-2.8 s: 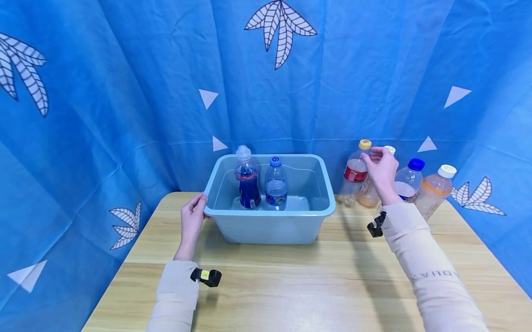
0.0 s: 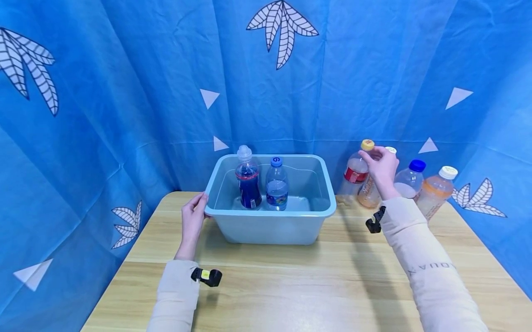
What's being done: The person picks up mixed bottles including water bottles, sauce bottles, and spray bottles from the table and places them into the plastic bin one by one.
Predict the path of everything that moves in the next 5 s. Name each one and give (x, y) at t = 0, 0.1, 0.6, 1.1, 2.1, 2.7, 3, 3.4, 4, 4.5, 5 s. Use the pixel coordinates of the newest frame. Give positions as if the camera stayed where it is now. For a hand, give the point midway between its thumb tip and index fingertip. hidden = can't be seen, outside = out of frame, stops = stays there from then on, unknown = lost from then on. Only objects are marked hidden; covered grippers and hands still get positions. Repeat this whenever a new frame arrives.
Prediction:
clear cola bottle with yellow cap and red label: (355, 174) (355, 174) (355, 169) (357, 161) (358, 140) (347, 135) (339, 135) (327, 139) (322, 149) (316, 158) (312, 165)
right hand: (363, 149) (363, 149) (364, 142) (370, 131) (372, 107) (361, 102) (353, 102) (339, 107) (330, 119) (321, 128) (315, 137)

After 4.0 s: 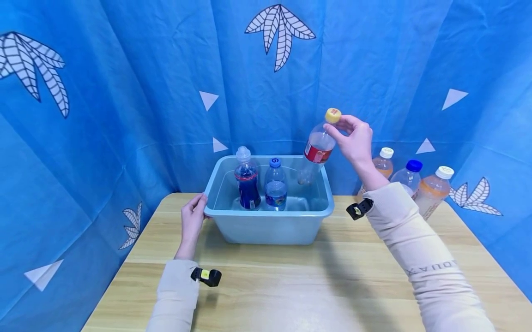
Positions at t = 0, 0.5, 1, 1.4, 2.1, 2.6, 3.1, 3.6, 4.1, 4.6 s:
clear cola bottle with yellow cap and red label: (318, 150) (313, 159) (310, 166) (308, 170) (306, 172) (304, 173) (303, 176) stops
right hand: (327, 121) (318, 130) (313, 138) (309, 143) (307, 146) (303, 148) (302, 150) stops

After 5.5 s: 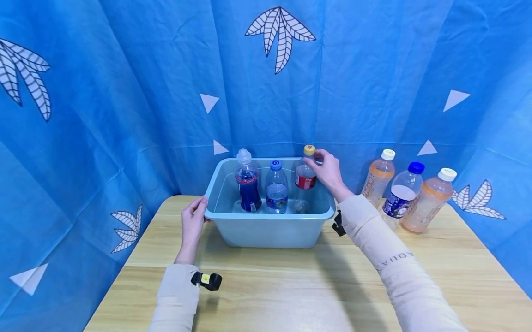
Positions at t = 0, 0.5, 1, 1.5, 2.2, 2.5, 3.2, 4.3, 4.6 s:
right hand: (305, 155) (308, 156) (310, 158) (314, 164) (330, 171) (338, 176) (360, 185) (397, 183) (409, 179)

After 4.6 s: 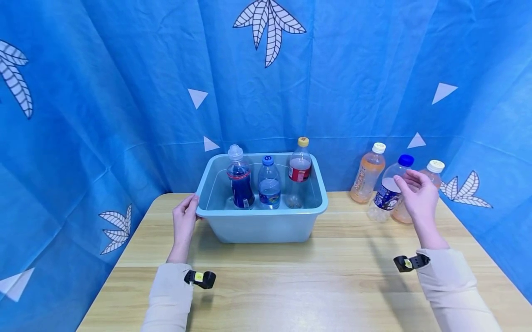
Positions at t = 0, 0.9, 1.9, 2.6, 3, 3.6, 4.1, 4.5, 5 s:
clear bottle with dark blue cap and blue label: (390, 190) (390, 190) (390, 190) (389, 191) (390, 191) (388, 194) (382, 196) (377, 196) (365, 190)
right hand: (400, 173) (408, 164) (404, 163) (403, 163) (402, 163) (397, 165) (389, 167) (382, 167) (372, 161)

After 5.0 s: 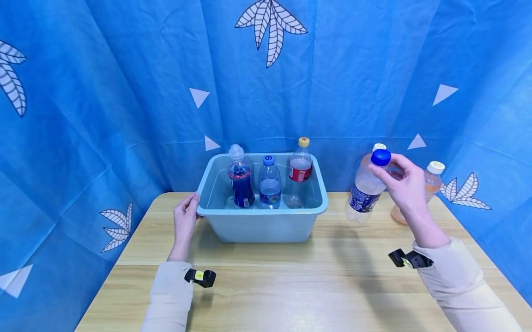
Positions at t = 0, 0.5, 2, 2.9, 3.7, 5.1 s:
clear bottle with dark blue cap and blue label: (366, 191) (360, 178) (329, 158) (305, 165) (286, 176) (255, 181)
right hand: (372, 162) (365, 146) (335, 124) (308, 132) (284, 143) (247, 149)

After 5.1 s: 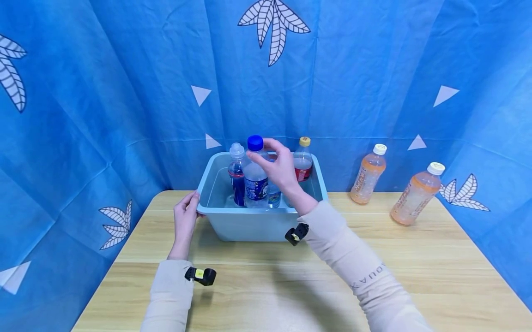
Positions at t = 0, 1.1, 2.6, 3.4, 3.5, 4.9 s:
clear bottle with dark blue cap and blue label: (256, 179) (233, 187) (228, 195) stops
right hand: (249, 147) (223, 157) (217, 171) (219, 173) (220, 173) (225, 172)

